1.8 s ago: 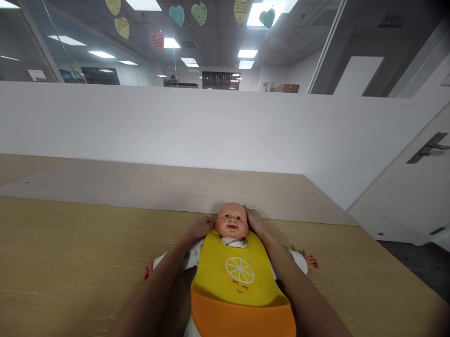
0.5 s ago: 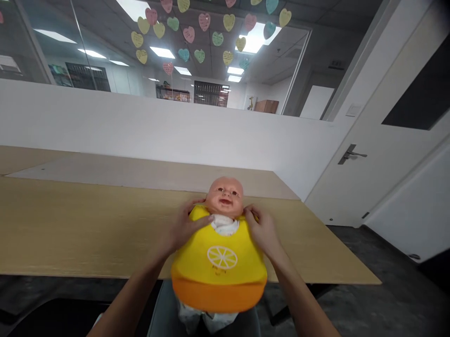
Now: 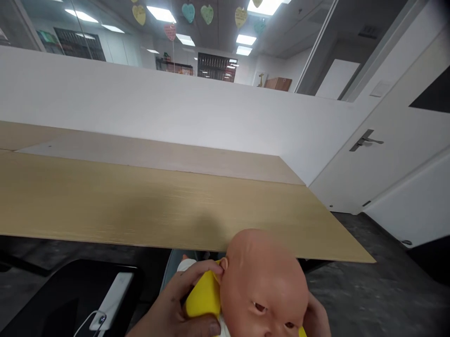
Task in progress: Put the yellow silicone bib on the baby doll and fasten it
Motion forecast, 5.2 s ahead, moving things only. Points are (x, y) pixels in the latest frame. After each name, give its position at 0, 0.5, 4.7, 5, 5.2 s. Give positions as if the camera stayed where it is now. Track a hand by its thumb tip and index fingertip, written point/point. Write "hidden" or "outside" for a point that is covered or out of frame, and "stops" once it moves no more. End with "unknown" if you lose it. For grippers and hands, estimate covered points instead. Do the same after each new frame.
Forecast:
baby doll in white clothes: (246, 304) outside outside stops
yellow silicone bib with orange pocket: (205, 300) (228, 336) (199, 324) stops
left hand: (219, 333)/(220, 277) outside/(256, 326) (208, 300)/(217, 300) (212, 296)/(214, 295) (214, 295)/(215, 295)
right hand: (285, 292)/(270, 290) (234, 284)/(237, 295) unknown

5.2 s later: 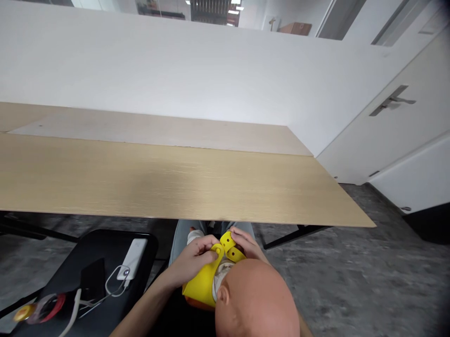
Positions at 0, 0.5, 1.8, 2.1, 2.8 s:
baby doll in white clothes: (236, 292) (235, 292) (231, 270) (228, 265) (233, 255)
left hand: (218, 257)/(219, 257) (221, 252)/(215, 259) (209, 268)/(215, 250) (212, 260)/(216, 243) (210, 251)/(207, 250)
right hand: (230, 233)/(226, 241) (231, 233)/(232, 240) (249, 269)/(247, 248) (252, 271)/(246, 246) (254, 253)/(249, 256)

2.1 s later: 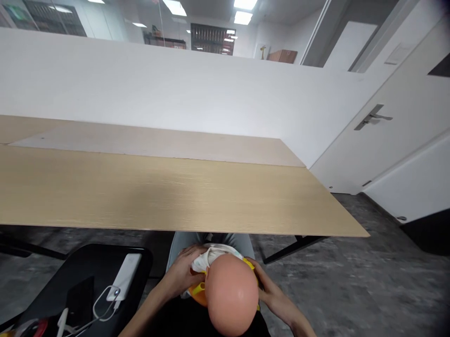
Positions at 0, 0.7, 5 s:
baby doll in white clothes: (225, 279) (230, 267) (226, 180)
yellow silicone bib with orange pocket: (200, 290) (198, 290) (226, 189)
left hand: (209, 274)/(213, 255) (206, 263)/(204, 263) (222, 151)/(220, 161)
right hand: (250, 284)/(243, 258) (251, 264)/(247, 268) (234, 162)/(232, 159)

